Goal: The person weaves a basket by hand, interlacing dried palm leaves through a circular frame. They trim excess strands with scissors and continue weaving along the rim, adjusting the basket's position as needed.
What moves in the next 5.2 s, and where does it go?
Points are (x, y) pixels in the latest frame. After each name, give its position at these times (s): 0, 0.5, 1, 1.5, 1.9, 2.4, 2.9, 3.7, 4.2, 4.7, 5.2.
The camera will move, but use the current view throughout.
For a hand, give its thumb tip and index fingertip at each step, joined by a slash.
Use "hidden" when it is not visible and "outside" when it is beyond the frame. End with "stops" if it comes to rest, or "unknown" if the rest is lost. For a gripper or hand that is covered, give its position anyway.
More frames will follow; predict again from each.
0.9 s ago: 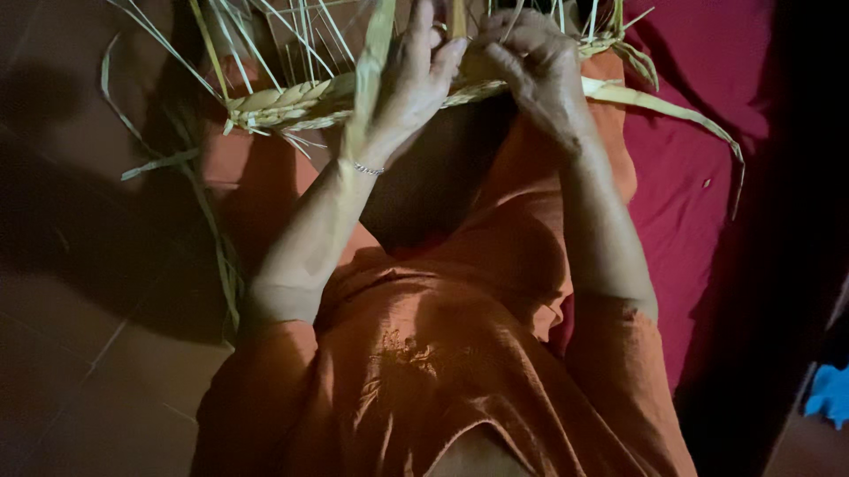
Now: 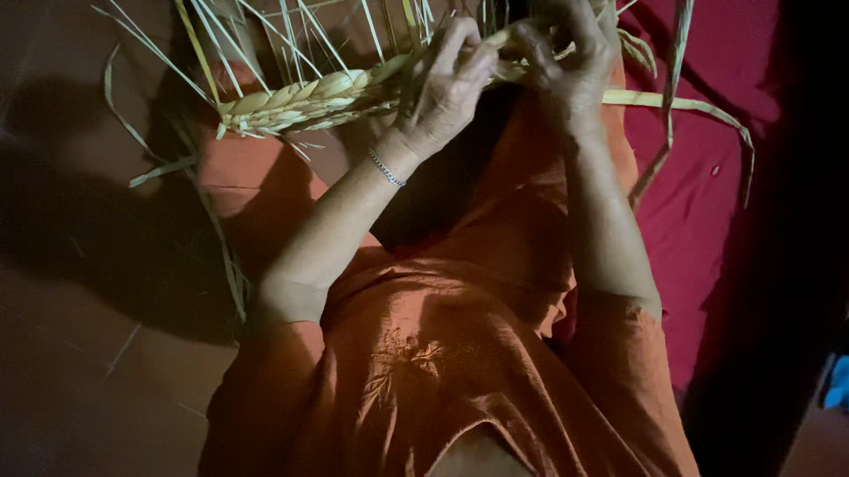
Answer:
long dried palm leaf strip: (604, 16) (606, 59) (588, 76) (541, 72) (636, 107) (636, 107) (636, 107) (571, 136) (608, 138) (598, 131) (516, 24)
long dried palm leaf strip: (626, 98) (626, 98) (560, 117) (542, 38) (484, 16) (553, 24) (531, 51) (559, 107) (623, 99) (621, 100) (628, 154)
left hand: (488, 59)/(490, 49) (476, 29)/(458, 35) (473, 32)/(478, 27) (483, 46)/(491, 43) (480, 40)/(472, 24) (490, 55)/(495, 40) (493, 65)/(493, 64) (486, 28)/(470, 29) (485, 32)/(489, 6) (479, 62)/(509, 18) (488, 38)/(492, 19)
right hand: (525, 25)/(547, 4) (522, 80)/(547, 84) (547, 122)/(563, 80) (582, 51)/(569, 35) (506, 18)/(505, 0) (506, 91)/(502, 72) (534, 49)/(553, 5) (568, 129)/(583, 135) (612, 149)/(620, 140) (576, 126)/(586, 125) (549, 59)/(556, 31)

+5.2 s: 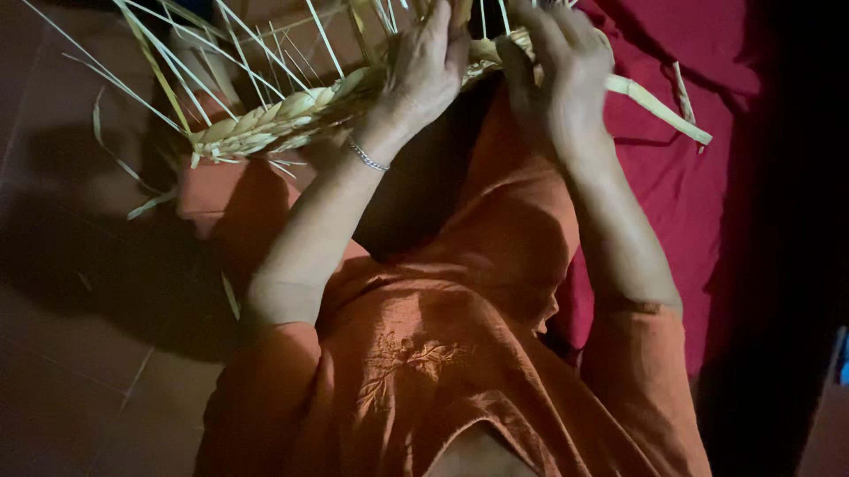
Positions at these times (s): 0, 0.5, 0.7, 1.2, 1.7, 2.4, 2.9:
long dried palm leaf strip: (460, 13) (471, 5) (558, 7) (519, 33) (510, 55) (530, 75) (663, 105)
long dried palm leaf strip: (621, 86) (621, 86) (621, 86) (621, 86) (621, 86) (641, 182) (522, 57)
left hand: (458, 33)/(459, 14) (470, 25)/outside (469, 56)/(485, 35) (475, 50)/(469, 50) (470, 24)/(456, 38) (479, 21)/(474, 19) (494, 71)/outside
right hand: (512, 45)/(514, 17) (505, 31)/(503, 25) (477, 51)/(474, 36) (513, 33)/(530, 10) (526, 49)/(530, 63) (524, 89)/(534, 74) (544, 69)/(554, 62)

